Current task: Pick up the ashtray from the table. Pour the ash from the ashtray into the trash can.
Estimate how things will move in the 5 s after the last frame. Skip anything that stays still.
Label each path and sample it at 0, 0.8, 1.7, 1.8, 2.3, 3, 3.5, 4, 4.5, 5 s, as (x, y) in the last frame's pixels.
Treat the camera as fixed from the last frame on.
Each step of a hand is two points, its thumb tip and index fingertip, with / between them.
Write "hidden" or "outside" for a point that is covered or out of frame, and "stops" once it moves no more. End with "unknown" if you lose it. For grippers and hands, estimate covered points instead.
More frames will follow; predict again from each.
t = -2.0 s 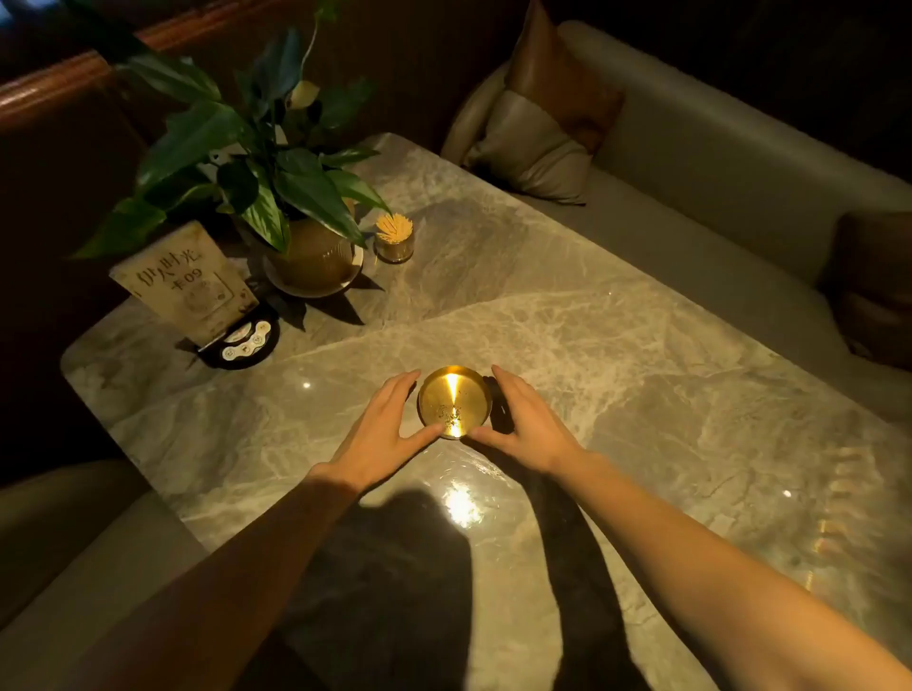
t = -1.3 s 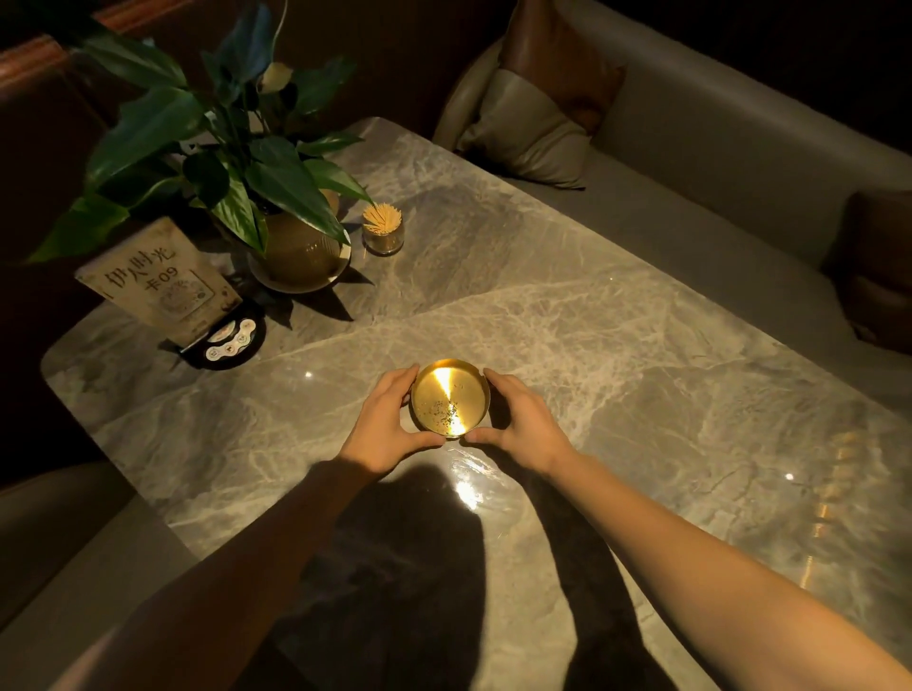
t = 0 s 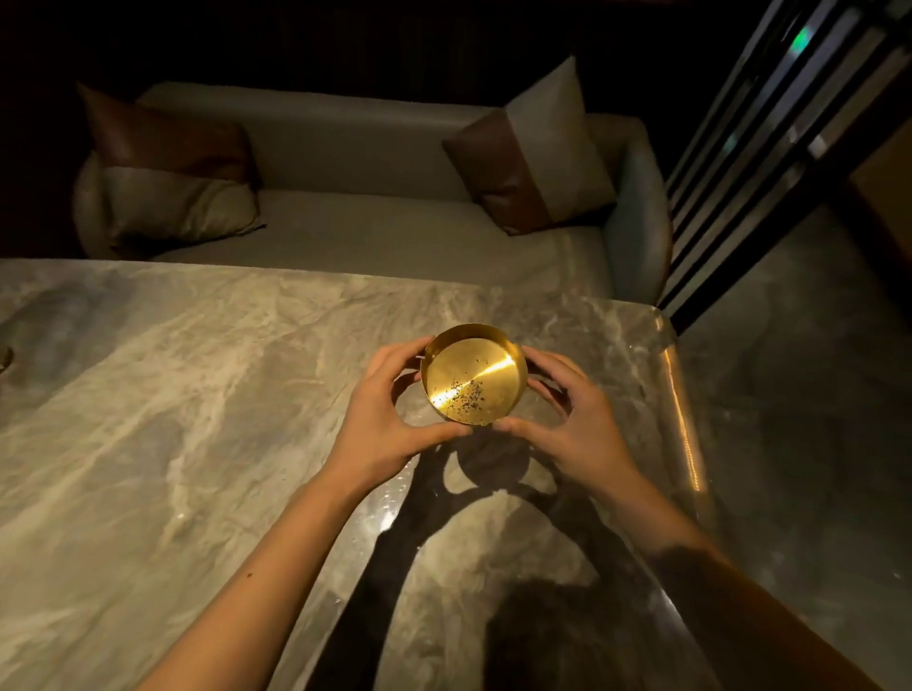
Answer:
round gold metal ashtray: (473, 375) (667, 398) (805, 460) (806, 471) (810, 505) (705, 534) (679, 540) (663, 530) stops
left hand: (471, 433)/(439, 341) (659, 454)/(629, 363) (821, 507)/(764, 433) (819, 511)/(762, 441) (842, 535)/(775, 487) (720, 551)/(701, 537) (683, 542)/(667, 540) (667, 526)/(649, 531) (658, 519)/(642, 522) (663, 545)/(645, 514)
right hand: (494, 430)/(515, 346) (688, 454)/(710, 379) (841, 505)/(833, 455) (845, 511)/(832, 464) (847, 534)/(832, 497) (727, 547)/(713, 530) (694, 540)/(690, 537) (678, 528)/(668, 530) (678, 527)/(671, 526) (681, 537)/(671, 524)

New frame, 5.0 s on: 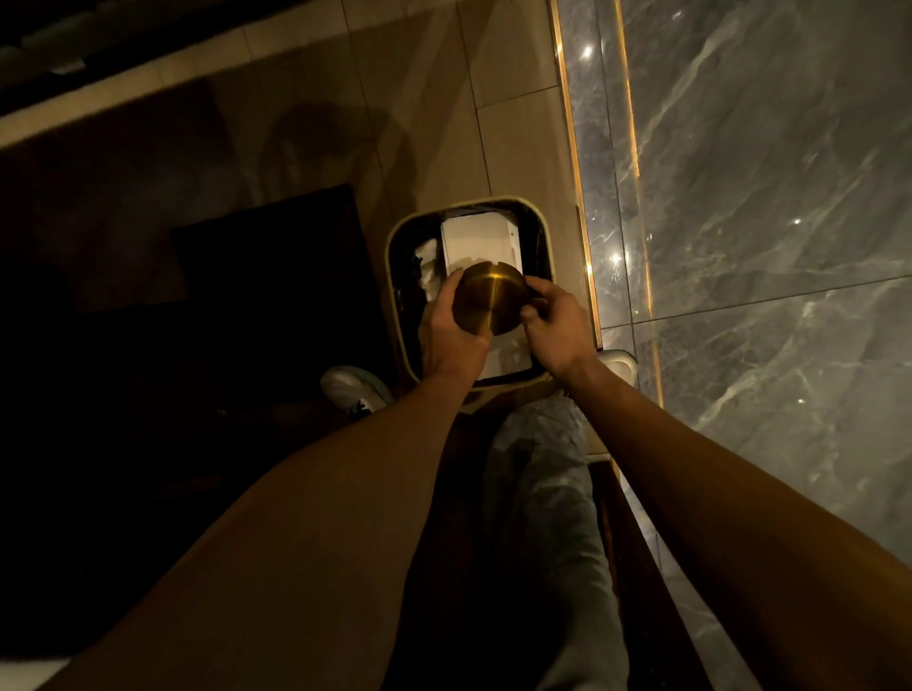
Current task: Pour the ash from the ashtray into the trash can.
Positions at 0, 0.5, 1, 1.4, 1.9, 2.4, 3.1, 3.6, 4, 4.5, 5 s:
left hand: (490, 331)/(464, 275) (509, 351)/(466, 269) (503, 341)/(476, 255) (505, 344)/(471, 258) (511, 348)/(478, 268) (513, 341)/(477, 266) (517, 346)/(480, 270) (519, 352)/(480, 274) (516, 352)/(474, 270) (515, 349)/(468, 268) (511, 264)/(485, 285)
right hand: (528, 307)/(519, 280) (537, 310)/(522, 277) (540, 296)/(521, 276) (522, 306)/(512, 282) (501, 325)/(489, 278) (506, 322)/(494, 275) (513, 320)/(503, 271) (518, 319)/(508, 269) (509, 330)/(499, 277) (529, 328)/(522, 276) (542, 278)/(526, 280)

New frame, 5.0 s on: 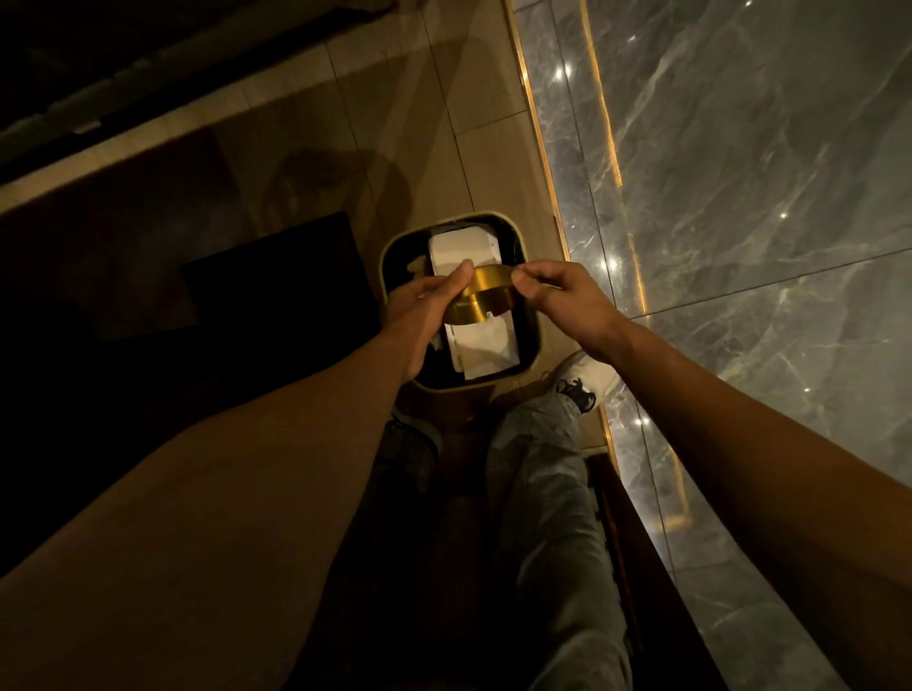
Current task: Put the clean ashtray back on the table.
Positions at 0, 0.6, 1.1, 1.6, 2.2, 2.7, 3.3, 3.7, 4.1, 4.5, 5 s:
round gold metal ashtray: (477, 293) (486, 289) (520, 268) (376, 263) hidden hidden hidden hidden outside outside outside
left hand: (484, 267)/(467, 288) (480, 288)/(461, 256) (531, 350)/(473, 218) (449, 510)/(221, 115) unknown
right hand: (514, 277)/(501, 280) (541, 270)/(522, 257) (593, 257)/(575, 221) (653, 358)/(604, 84) unknown

